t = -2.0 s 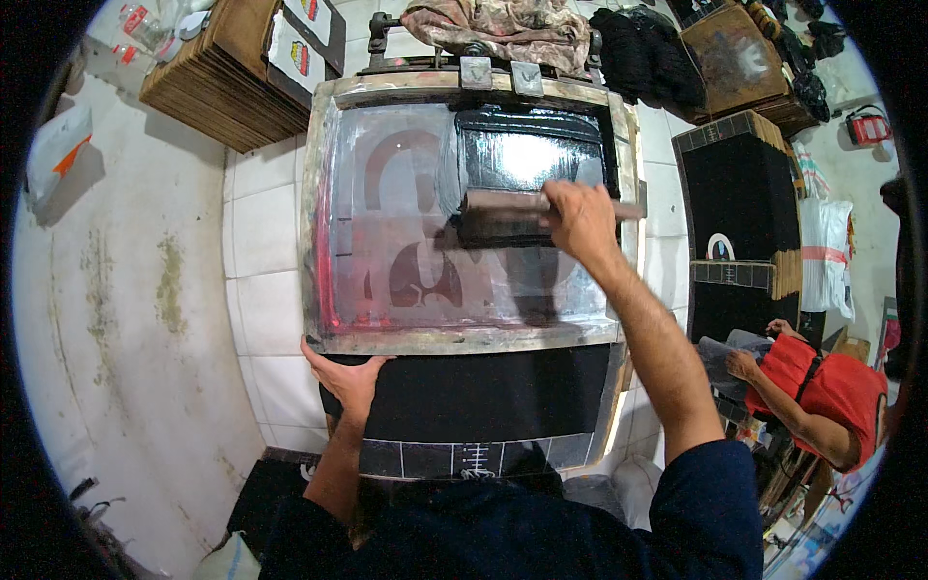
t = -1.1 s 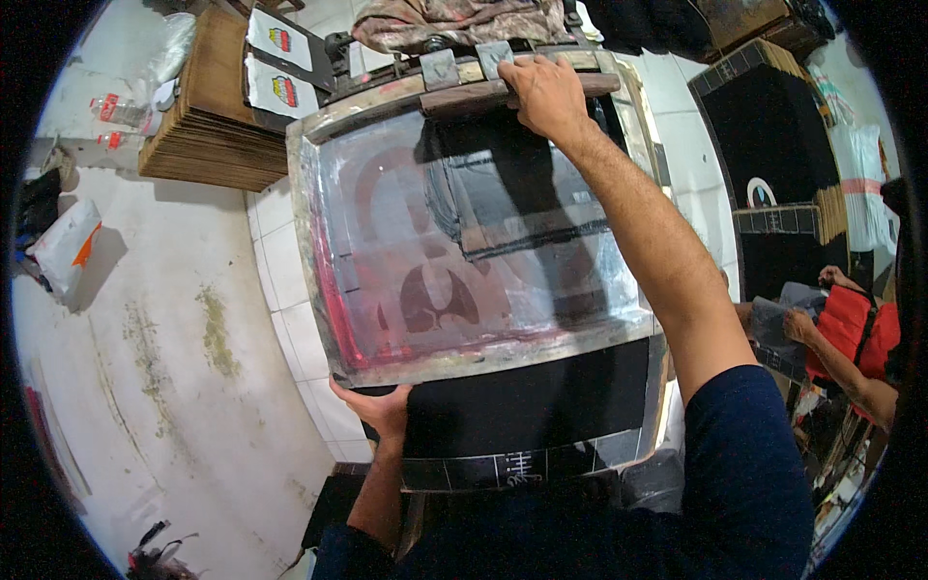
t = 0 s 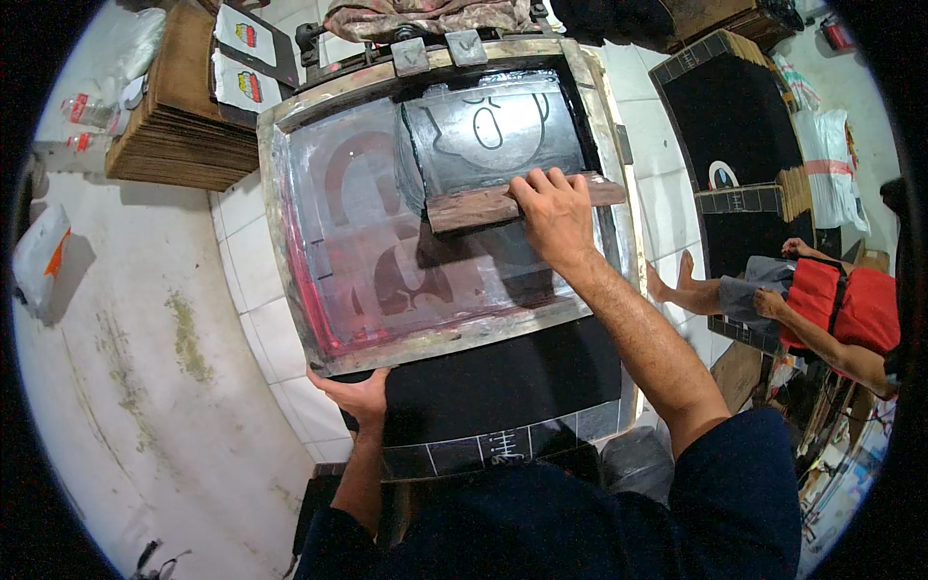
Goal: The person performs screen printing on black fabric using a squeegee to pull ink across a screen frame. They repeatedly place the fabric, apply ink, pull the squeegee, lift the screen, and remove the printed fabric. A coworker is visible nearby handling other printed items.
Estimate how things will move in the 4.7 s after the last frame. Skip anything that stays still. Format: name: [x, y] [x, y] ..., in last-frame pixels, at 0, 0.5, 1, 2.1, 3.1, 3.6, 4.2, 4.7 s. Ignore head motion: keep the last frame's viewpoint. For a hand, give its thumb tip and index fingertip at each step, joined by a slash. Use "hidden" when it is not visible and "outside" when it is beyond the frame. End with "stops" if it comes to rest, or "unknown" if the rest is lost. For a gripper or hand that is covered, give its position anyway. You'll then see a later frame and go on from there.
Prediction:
wooden squeegee: [525, 203] [521, 157] [493, 78] hidden hidden hidden hidden hidden
screen printing frame: [442, 207] [445, 207] [445, 214] outside [299, 75] [297, 88] [238, 121] [224, 106]
board with black fabric: hidden hidden hidden hidden [248, 446] [261, 413] [431, 295] [425, 299]
left hand: [383, 358]/[307, 363] [368, 365]/[301, 365] [365, 369]/[302, 367] [374, 400]/[384, 398] [240, 563]/[238, 560] [291, 553]/[287, 540] [333, 417]/[344, 424] [352, 433]/[333, 432]
right hand: [530, 203]/[519, 191] [537, 164]/[519, 138] [494, 85]/[480, 52] unknown

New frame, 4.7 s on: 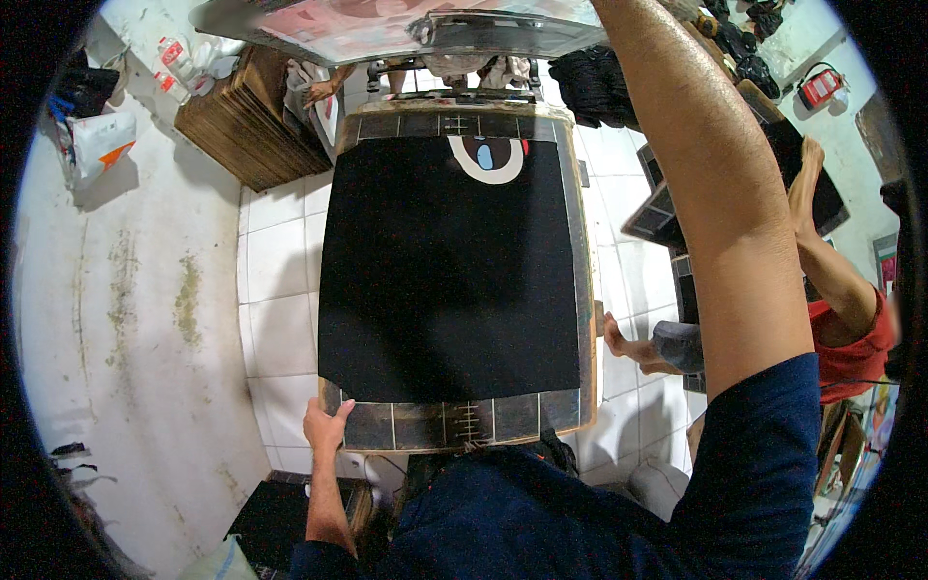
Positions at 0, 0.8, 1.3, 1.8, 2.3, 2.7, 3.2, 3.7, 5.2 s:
wooden squeegee: hidden hidden [487, 89] [485, 106] [486, 111] [494, 146] [493, 133] [502, 187] [491, 99]
screen printing frame: [420, 26] [417, 18] [447, 185] [442, 206] [442, 215] [445, 211] [441, 216] [445, 206] [450, 190]
board with black fabric: [452, 273] [456, 268] [455, 302] stops
left hand: [351, 403]/[327, 404] [352, 396]/[319, 380] [301, 271]/[329, 273] [325, 307]/[303, 309] [323, 316]/[303, 315] [327, 312]/[306, 311] [326, 310]/[302, 311] [358, 309]/[306, 290] [333, 287]/[263, 251]
right hand: outside outside [504, 233]/[514, 209] [493, 125]/[493, 92] [494, 122]/[488, 108] [503, 163]/[498, 145] [504, 150]/[499, 131] [518, 197]/[509, 185] [522, 230]/[539, 207]

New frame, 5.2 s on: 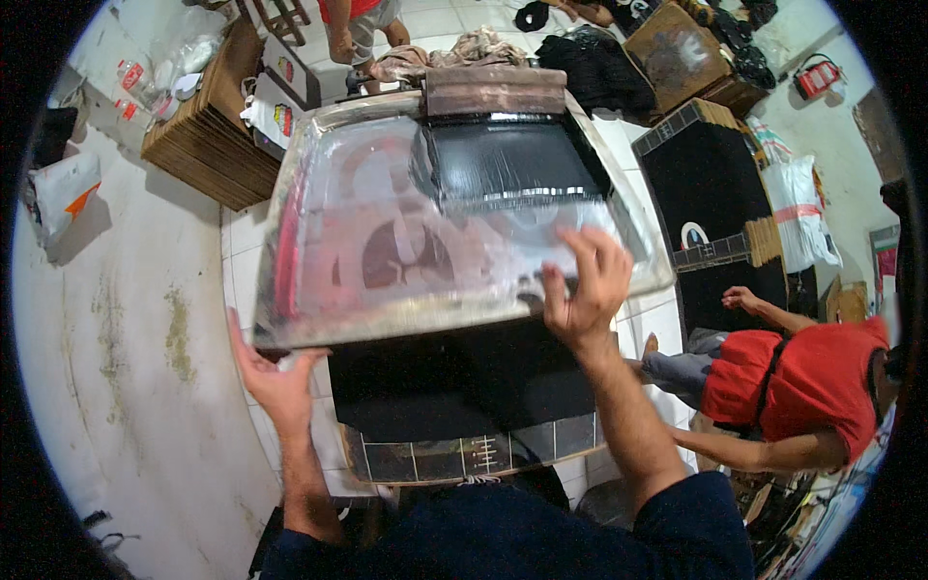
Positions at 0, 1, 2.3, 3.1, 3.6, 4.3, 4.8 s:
wooden squeegee: [494, 93] [494, 93] [494, 93] [494, 93] [494, 93] [494, 93] [469, 127]
screen printing frame: [450, 215] [413, 53] [384, 32] [378, 49] [380, 34] [434, 214] [425, 234]
board with black fabric: hidden hidden [286, 390] [443, 313] [447, 302] [446, 354] [446, 354]
left hand: [317, 340]/[231, 304] [344, 443]/[350, 429] [252, 527]/[260, 524] [346, 416]/[333, 411] [344, 404]/[320, 401] [271, 323]/[296, 317] [310, 352]/[288, 354]
right hand: [544, 260]/[563, 229] outside outside outside outside [495, 273]/[505, 249] [478, 140]/[472, 107]

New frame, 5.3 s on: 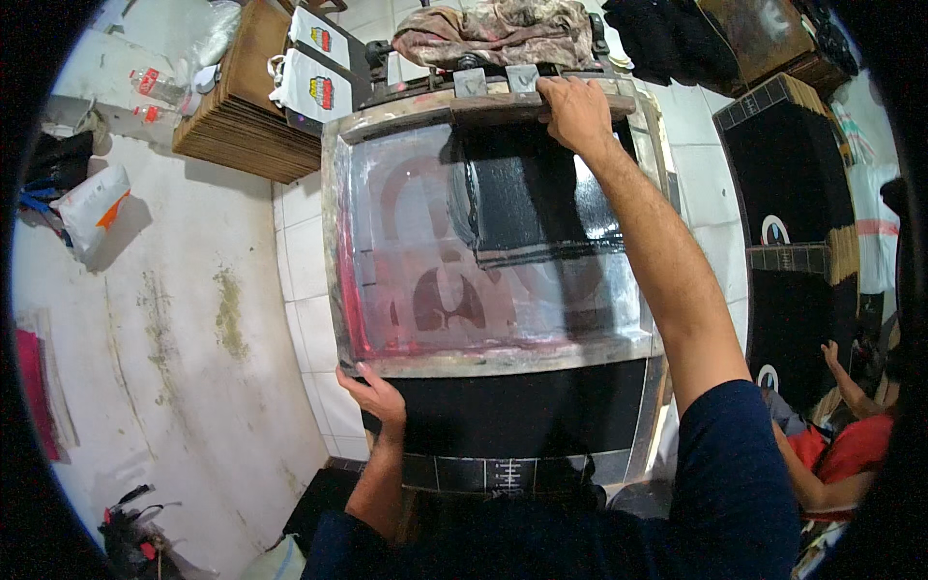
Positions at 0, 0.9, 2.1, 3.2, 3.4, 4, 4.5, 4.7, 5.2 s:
wooden squeegee: [541, 110] [548, 131] [568, 219] hidden hidden hidden hidden hidden hidden
screen printing frame: [490, 232] [495, 236] [490, 233] [431, 134] [414, 36] [400, 35] [438, 33] [436, 7] [438, 45]
board with black fabric: hidden hidden hidden hidden hidden [381, 337] [223, 459] [190, 466] [398, 366]
left hand: [359, 364]/[338, 363] [362, 362]/[339, 363] [389, 369]/[338, 349] [347, 375]/[349, 376] [390, 405]/[403, 403] [390, 435]/[383, 423] [204, 506]/[206, 504] [184, 542]/[191, 538] [324, 438]/[334, 443]
right hand: [553, 109]/[542, 93] [568, 141]/[557, 115] [576, 209]/[572, 176] [679, 10]/[701, 19] outside unknown

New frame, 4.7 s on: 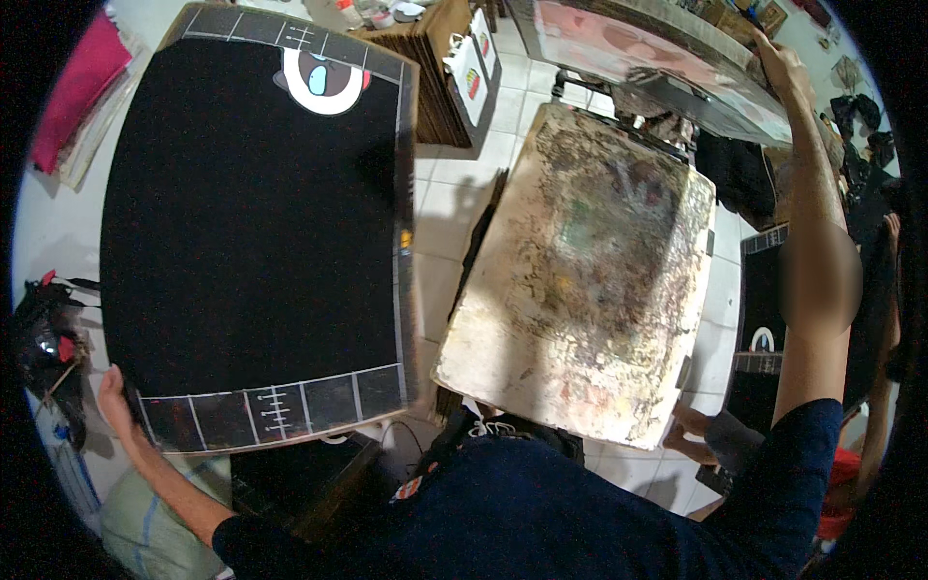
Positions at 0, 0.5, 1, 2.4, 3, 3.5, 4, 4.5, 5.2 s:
wooden squeegee: hidden hidden hidden [668, 154] [662, 158] [658, 209] [660, 167] [662, 229] [664, 196]
screen printing frame: [652, 65] [661, 81] [644, 67] [592, 223] [584, 231] [592, 229] [585, 233] [594, 224] [595, 227]
board with black fabric: [261, 232] [504, 275] [585, 285] [575, 341] stops
left hand: [115, 363]/[126, 365] [360, 338]/[365, 349] [454, 345]/[434, 339] [451, 240]/[465, 263] [452, 271]/[427, 269] [461, 268]/[434, 264] [458, 268]/[433, 266] [488, 283]/[450, 242] [482, 279]/[447, 244]
right hand: [751, 33]/[764, 41] [758, 41]/[766, 66] [755, 23]/[770, 49] [647, 249]/[668, 229] [659, 167]/[659, 150] [660, 228]/[657, 212] [659, 183]/[659, 165] [659, 243]/[658, 230] [664, 207]/[662, 187]

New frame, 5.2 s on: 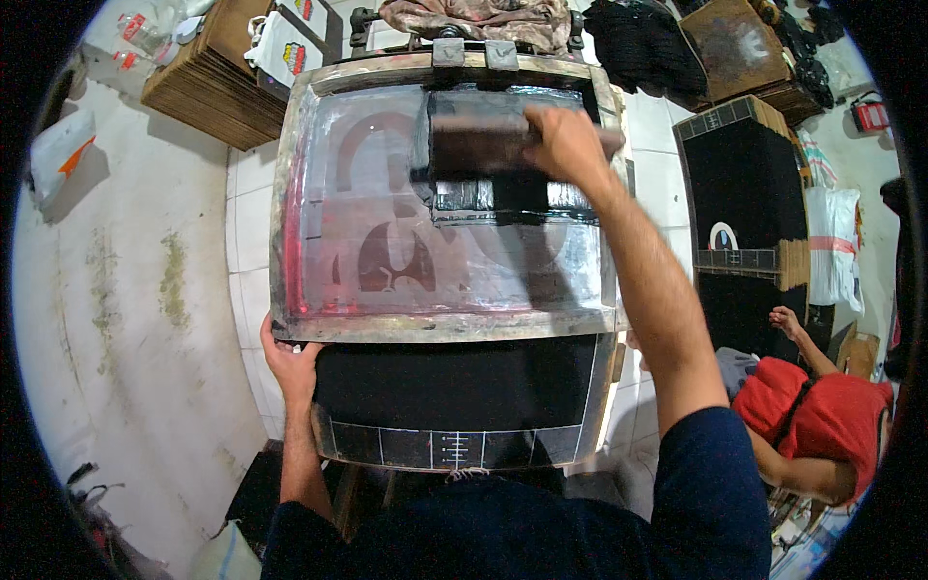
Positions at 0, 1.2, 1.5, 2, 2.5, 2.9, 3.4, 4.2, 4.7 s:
screen printing frame: [447, 203] outside outside [315, 34] outside [302, 28] [272, 53] [232, 70] [287, 27]
board with black fabric: hidden hidden hidden [259, 304] [150, 358] [284, 300] [407, 282] [405, 279] [407, 271]
left hand: [323, 335]/[275, 308] [336, 391]/[343, 391] [360, 399]/[353, 394] [222, 368]/[224, 372] [143, 498]/[148, 495] [225, 417]/[231, 418] [306, 370]/[293, 362] [297, 372]/[275, 366] [302, 355]/[272, 344]

